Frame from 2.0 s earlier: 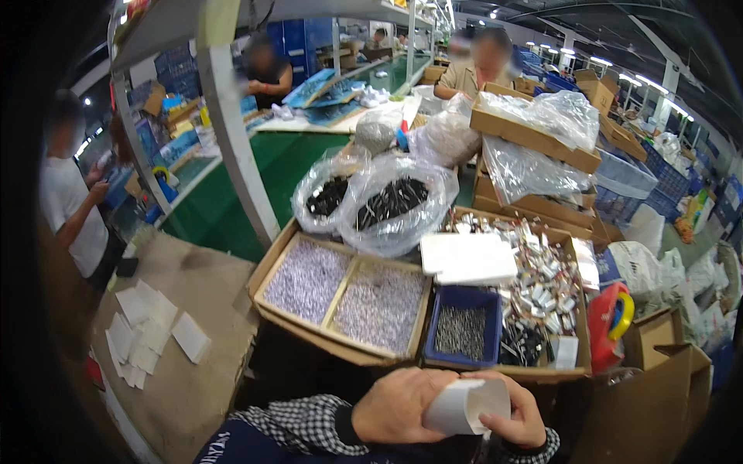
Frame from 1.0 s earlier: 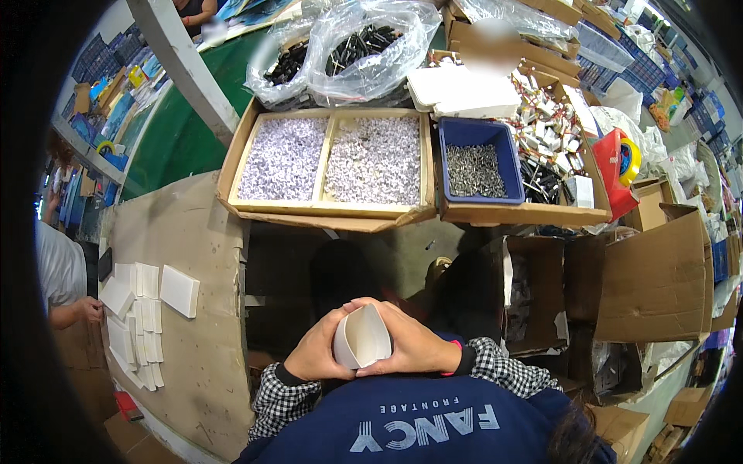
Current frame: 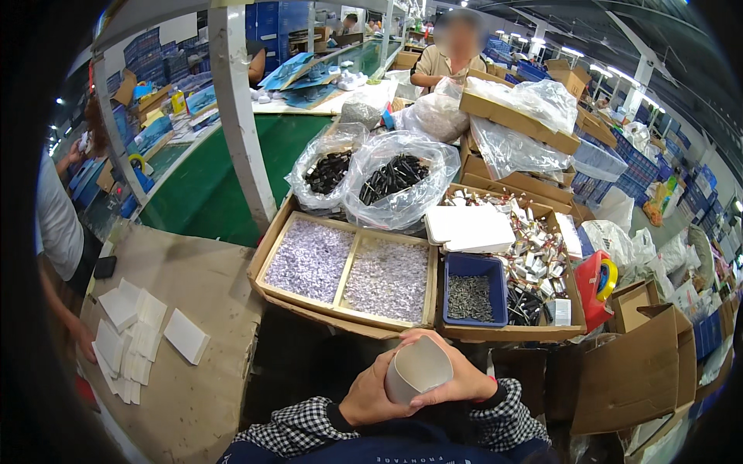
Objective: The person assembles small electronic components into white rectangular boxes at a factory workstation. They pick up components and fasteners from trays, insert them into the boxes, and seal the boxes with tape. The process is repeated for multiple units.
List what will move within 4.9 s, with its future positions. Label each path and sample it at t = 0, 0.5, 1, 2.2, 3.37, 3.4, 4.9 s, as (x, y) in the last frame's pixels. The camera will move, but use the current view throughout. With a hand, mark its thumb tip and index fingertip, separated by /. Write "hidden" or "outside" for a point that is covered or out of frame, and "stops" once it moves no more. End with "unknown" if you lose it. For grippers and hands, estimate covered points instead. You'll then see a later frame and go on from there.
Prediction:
small white cardboard box: (418, 370) (435, 346) (433, 346) (417, 379) (411, 405) (411, 406) (429, 412)
left hand: (420, 409)/(402, 347) (434, 391)/(416, 315) (436, 385)/(422, 322) (401, 356)/(445, 365) (398, 375)/(448, 396) (398, 375)/(448, 395) (413, 382)/(462, 406)
right hand: (411, 405)/(403, 343) (421, 387)/(485, 341) (427, 373)/(437, 355) (444, 378)/(447, 357) (435, 400)/(428, 391) (435, 401)/(429, 393) (444, 415)/(425, 392)

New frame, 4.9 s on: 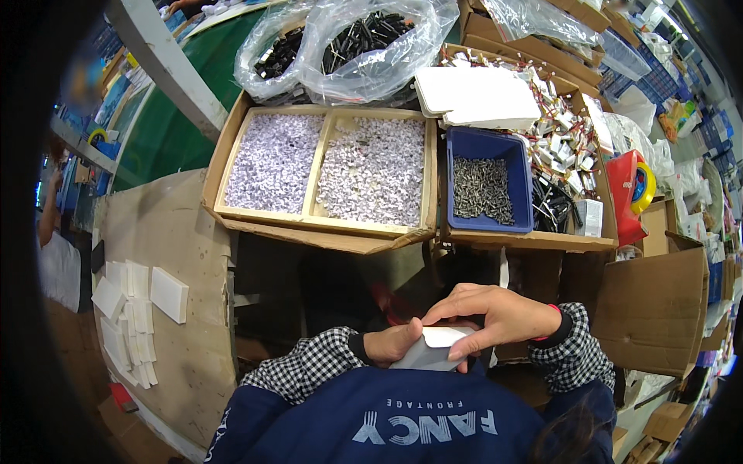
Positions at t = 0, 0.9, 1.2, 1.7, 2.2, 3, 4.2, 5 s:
small white cardboard box: (433, 349) (428, 352) (444, 329) (452, 315) (442, 323) (441, 316) (437, 320) (452, 348)
left hand: (411, 314)/(473, 333) (386, 323)/(467, 347) (456, 348)/(435, 289) (460, 344)/(450, 273) (444, 345)/(448, 284) (448, 336)/(443, 278) (445, 342)/(443, 290) (453, 365)/(461, 300)
right hand: (451, 356)/(427, 325) (442, 338)/(425, 325) (462, 293)/(450, 286) (469, 310)/(466, 287) (455, 318)/(449, 288) (450, 309)/(450, 285) (458, 324)/(453, 311) (456, 333)/(453, 316)

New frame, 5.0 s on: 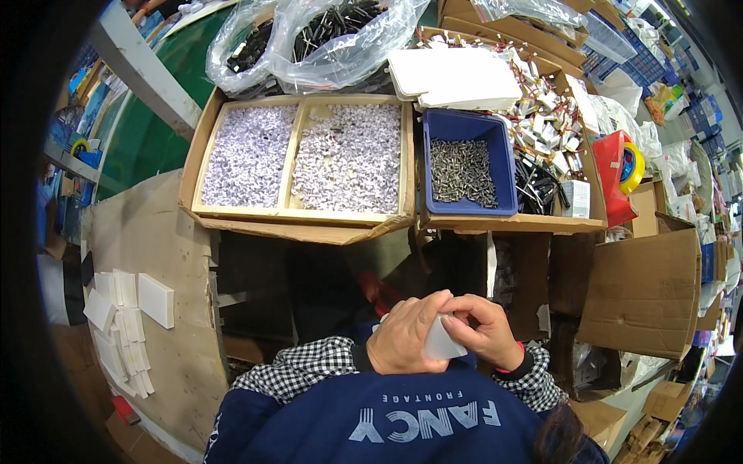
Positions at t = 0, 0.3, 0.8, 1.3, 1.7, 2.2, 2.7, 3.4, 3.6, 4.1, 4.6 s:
small white cardboard box: (440, 338) (434, 330) (432, 331) (433, 327) (432, 332) (420, 299) (386, 326) (395, 326) (403, 323) (426, 313) (435, 301)
left hand: (442, 355)/(446, 288) (438, 348)/(440, 282) (438, 346)/(441, 282) (437, 349)/(436, 286) (437, 352)/(435, 295) (432, 322)/(408, 259) (379, 325)/(428, 316) (397, 332)/(436, 306) (397, 363)/(439, 298) (426, 347)/(446, 287) (428, 299)/(430, 278)
right hand: (443, 322)/(439, 305) (437, 322)/(436, 299) (444, 329)/(432, 306) (449, 324)/(438, 294) (448, 328)/(436, 302) (420, 318)/(425, 282) (414, 316)/(406, 287) (407, 326)/(410, 299) (418, 336)/(416, 311) (440, 311)/(440, 291) (466, 302)/(465, 279)

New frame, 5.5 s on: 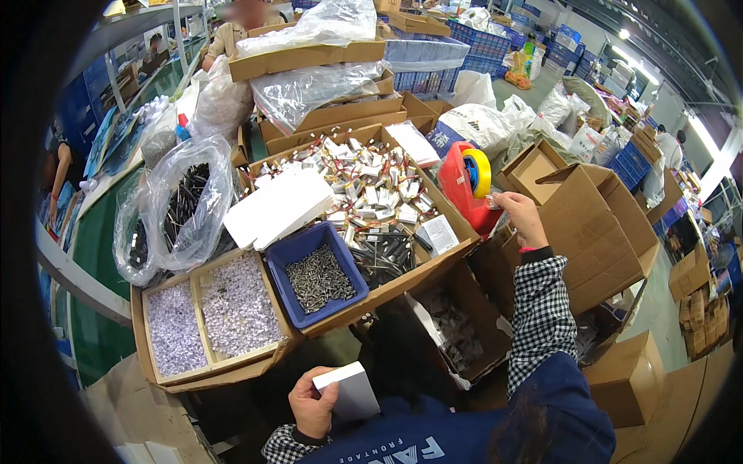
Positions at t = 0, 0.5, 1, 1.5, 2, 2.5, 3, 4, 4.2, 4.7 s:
small white cardboard box: (348, 391) (352, 393) (353, 392) (354, 391) (356, 390) (357, 391) (341, 387) (328, 393) stops
strip of clear tape: (490, 202) (498, 225) (496, 226) (500, 222) (497, 225) (499, 220) (486, 233) (337, 400) stops
right hand: (495, 193)/(492, 199) (514, 207)/(508, 217) (509, 215)/(502, 221) (514, 209)/(507, 216) (505, 222)/(499, 230) (497, 224)/(491, 227) (514, 241)/(504, 250) (344, 392)/(346, 395) (342, 393)/(346, 397) (337, 398)/(344, 398)

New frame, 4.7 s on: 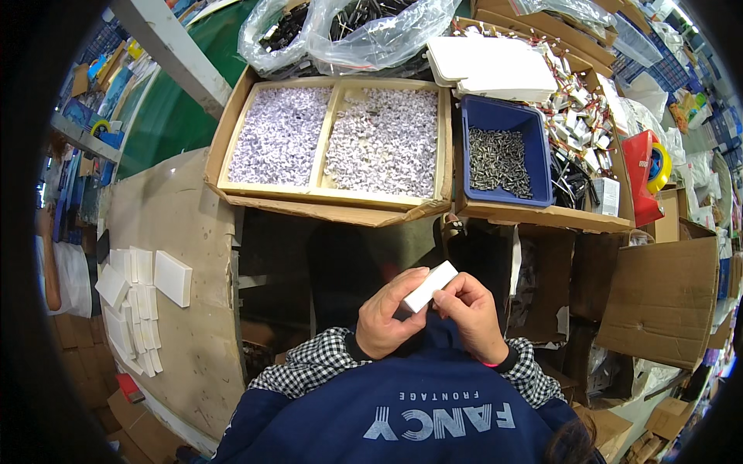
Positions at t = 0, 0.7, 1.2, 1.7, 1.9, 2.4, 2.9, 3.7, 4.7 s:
small white cardboard box: (430, 288) (425, 285) (422, 300) (470, 320) (473, 311) (440, 298) (446, 294) (470, 298) (451, 301)
small printed paper leaflet: (609, 195) (609, 195) (609, 195) (609, 195) (609, 195) (604, 197) (637, 190) (515, 285) (453, 307)
left hand: (425, 306)/(422, 274) (419, 299)/(418, 275) (411, 292)/(411, 268) (424, 331)/(460, 275) (434, 335)/(459, 273) (432, 346)/(449, 278) (428, 340)/(468, 277) (435, 347)/(490, 279) (415, 338)/(476, 297)
right hand: (437, 295)/(442, 300) (432, 288)/(429, 298) (415, 303)/(426, 281) (443, 316)/(448, 291) (475, 307)/(464, 268) (613, 190)/(604, 178) (648, 180)/(646, 174) (554, 275)/(546, 265) (590, 157)/(593, 150)

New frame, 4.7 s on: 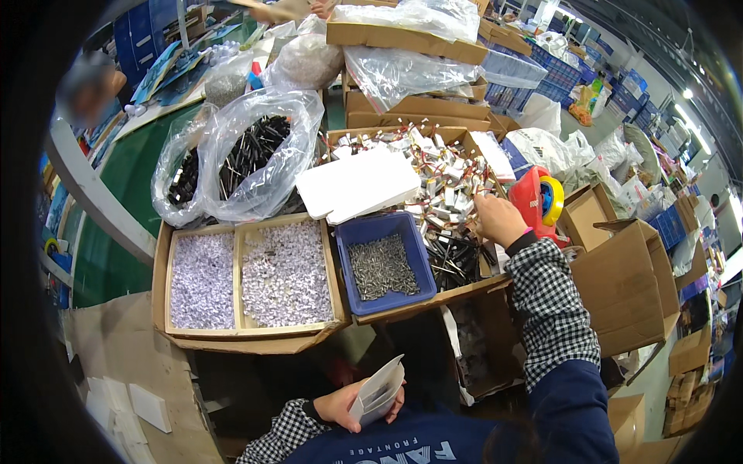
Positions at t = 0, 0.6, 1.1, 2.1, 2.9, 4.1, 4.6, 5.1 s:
small white cardboard box: (377, 392) (370, 389) (359, 375) (371, 396) (363, 410) (292, 400) (279, 394) (277, 382)
small printed paper leaflet: (381, 397) (373, 396) (364, 378) hidden hidden hidden hidden hidden
small black electronic component: hidden hidden (464, 232) (349, 406) (372, 403) (293, 390) (276, 383) (278, 379)
left hand: (354, 428)/(402, 382) (350, 426)/(395, 377) (346, 422)/(384, 364) (348, 442)/(401, 371) (344, 444)/(397, 382) (271, 430)/(316, 371) (260, 428)/(299, 366) (273, 425)/(295, 349)
right hand: (481, 218)/(482, 210) (466, 240)/(466, 235) (467, 241)/(465, 224) (378, 407)/(354, 388) (384, 377)/(368, 366) (258, 281)/(256, 273) (231, 280)/(235, 274) (259, 376)/(246, 367)

